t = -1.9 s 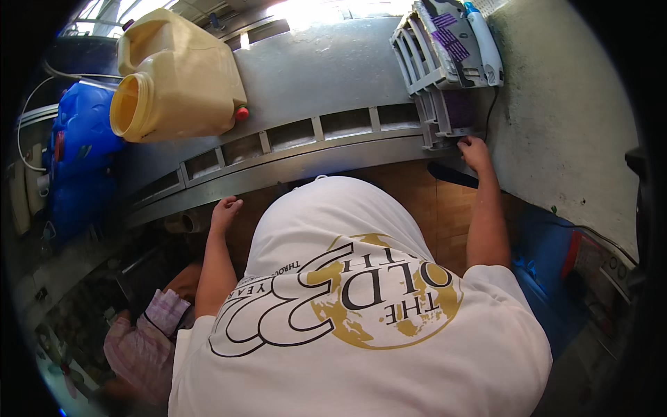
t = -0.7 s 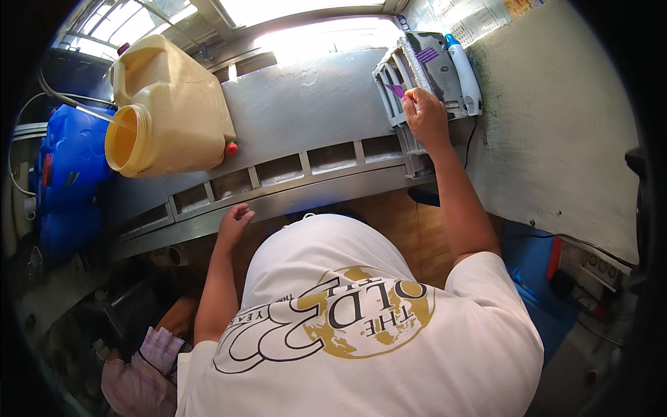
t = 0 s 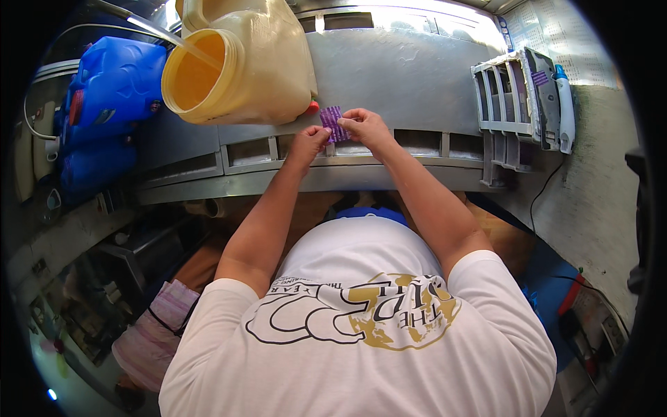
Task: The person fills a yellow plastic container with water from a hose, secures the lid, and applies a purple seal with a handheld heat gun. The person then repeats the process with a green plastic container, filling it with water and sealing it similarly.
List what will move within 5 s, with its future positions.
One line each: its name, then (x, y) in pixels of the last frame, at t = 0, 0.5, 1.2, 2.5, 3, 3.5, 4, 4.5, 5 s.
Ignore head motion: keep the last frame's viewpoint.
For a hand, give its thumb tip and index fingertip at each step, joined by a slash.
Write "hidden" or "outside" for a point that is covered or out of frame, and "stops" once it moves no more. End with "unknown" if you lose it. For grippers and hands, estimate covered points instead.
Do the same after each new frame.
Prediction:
short purple seal sleeve: (333, 124) (327, 123) (337, 109) (307, 110) stops
white and blue heat gun: (565, 108) (565, 108) (565, 108) (563, 106) (484, 132) (357, 131) (352, 120) (355, 120) (349, 126)
left hand: (329, 129)/(330, 134) (318, 124)/(320, 128) (314, 124)/(317, 128) (307, 118)/(308, 120) (301, 111)/(312, 112) (297, 107)/(310, 109) stops
right hand: (339, 122)/(342, 120) (333, 123)/(334, 122) (339, 106)/(342, 106) (554, 128)/(566, 126) (492, 169)/(477, 147) (378, 144)/(363, 133) (365, 144)/(363, 125) stops

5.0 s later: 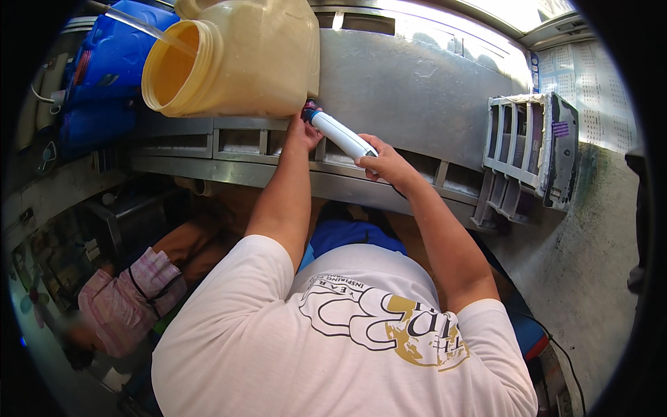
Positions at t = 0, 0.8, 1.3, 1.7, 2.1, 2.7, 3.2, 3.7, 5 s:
white and blue heat gun: (342, 136) (352, 120) (353, 118) (339, 145) (323, 151) (302, 146) (334, 138) (355, 127) (579, 158)
left hand: (297, 102)/(311, 107) (297, 103)/(308, 108) (269, 120)/(267, 120) (191, 118)/(144, 83) (210, 91)/(147, 50) (222, 92)/(151, 47) (219, 88)/(151, 42) (211, 91)/(156, 50) (202, 103)/(156, 57)
right hand: (358, 162)/(356, 140) (369, 138)/(364, 122) (368, 125)/(365, 117) (349, 169)/(354, 147) (326, 177)/(342, 154) (302, 169)/(325, 147) (340, 156)/(358, 135) (374, 134)/(375, 119) (575, 186)/(577, 170)

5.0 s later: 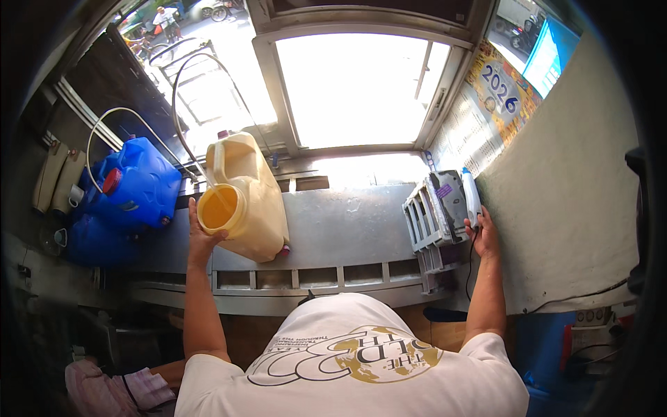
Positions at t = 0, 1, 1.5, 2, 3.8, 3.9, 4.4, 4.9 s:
left hand: (230, 232)/(196, 198) (236, 228)/(213, 195) (245, 227)/(221, 191) (245, 226)/(222, 189) (380, 290)/(388, 269) (381, 293)/(390, 272) (365, 284)/(380, 264) (360, 283)/(382, 265)
right hand: (481, 217)/(480, 207) (289, 107)/(287, 94) (261, 173)/(262, 168) (270, 173)/(273, 169) (267, 295)/(249, 293) (269, 298)/(250, 294) (266, 303)/(240, 292) (268, 306)/(241, 298)

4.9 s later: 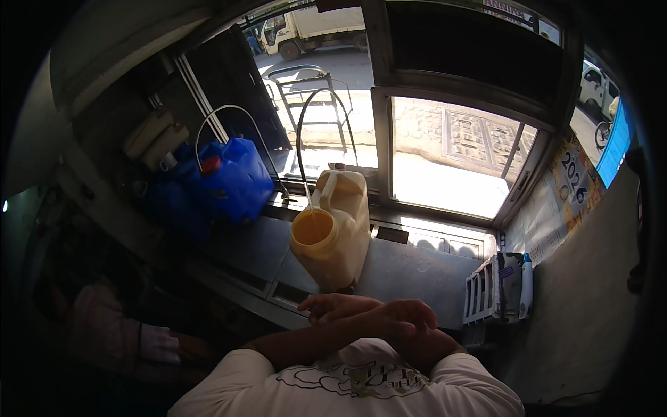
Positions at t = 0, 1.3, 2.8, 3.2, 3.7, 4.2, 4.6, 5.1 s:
left hand: (410, 326)/(433, 318) (349, 317)/(364, 298) (322, 254)/(309, 218) (322, 254)/(309, 218) (320, 253)/(306, 219) (320, 252)/(305, 213) (309, 249)/(298, 216) (315, 250)/(304, 216)
right hand: (321, 323)/(298, 309) (351, 281)/(349, 279) (390, 353)/(395, 356) (386, 352)/(390, 354) (391, 314)/(397, 314) (400, 245)/(406, 246) (489, 288)/(492, 287) (500, 281)/(508, 271)

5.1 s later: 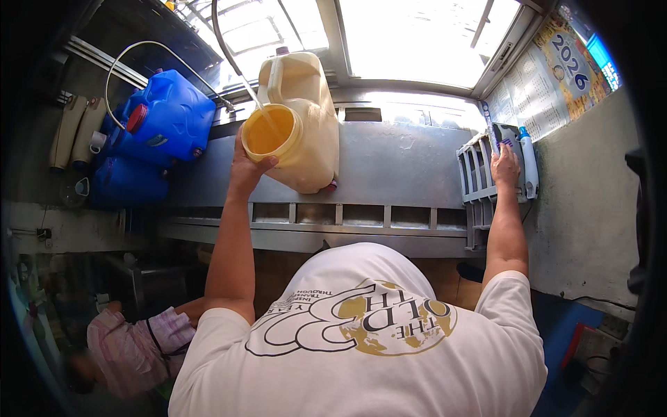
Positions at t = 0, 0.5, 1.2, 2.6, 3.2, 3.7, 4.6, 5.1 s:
short purple seal sleeve: (507, 145) (494, 150) (364, 175) (334, 278) (294, 293) (353, 317) (360, 309) (339, 320)
long purple seal strip: hidden hidden hidden hidden hidden hidden (501, 232) (518, 115)
left hand: (280, 158)/(253, 122) (280, 158)/(251, 125) (353, 200)/(346, 183) (334, 255)/(334, 252) (286, 284)/(285, 282) (340, 313)/(337, 305) (344, 305)/(342, 297) (329, 313)/(328, 306)
right hand: (495, 154)/(502, 143) (493, 151)/(494, 151) (372, 173)/(373, 170) (342, 255)/(342, 249) (486, 246)/(485, 245) (488, 233)/(484, 229) (514, 222)/(516, 219) (543, 123)/(544, 121)

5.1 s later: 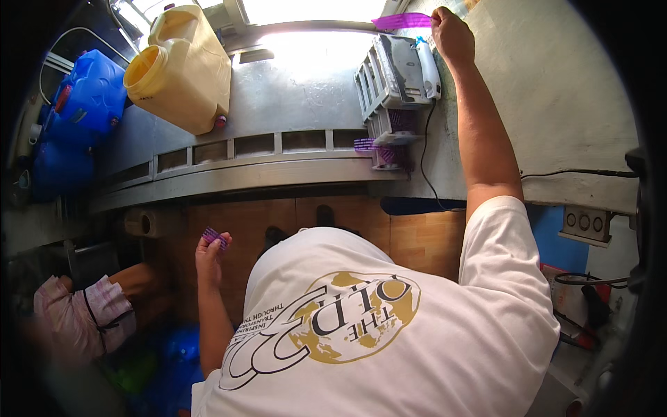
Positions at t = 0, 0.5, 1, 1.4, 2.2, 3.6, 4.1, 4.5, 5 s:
short purple seal sleeve: (215, 238) (196, 252) (190, 238) (196, 236) (202, 232) (235, 150) (246, 114) (249, 91) (239, 59)
long purple seal strip: (402, 21) (403, 61) (404, 70) stops
small blue cap: hidden hidden hidden hidden (164, 118) (164, 118) (168, 124) (178, 128) (160, 30)
left hand: (218, 241)/(218, 235) (200, 254)/(199, 248) (193, 243)/(193, 236) (197, 239)/(200, 232) (207, 236)/(209, 231) (232, 155)/(231, 154) (173, 130)/(169, 121) (180, 130)/(183, 127) (165, 29)/(168, 26)
right hand: (427, 18)/(431, 18) (396, 91)/(401, 83) (361, 152)/(364, 152) (381, 158)/(380, 159) (379, 173)/(376, 167) (235, 148)/(235, 145) (244, 111)/(247, 108) (250, 88)/(254, 87) (239, 56)/(245, 59)

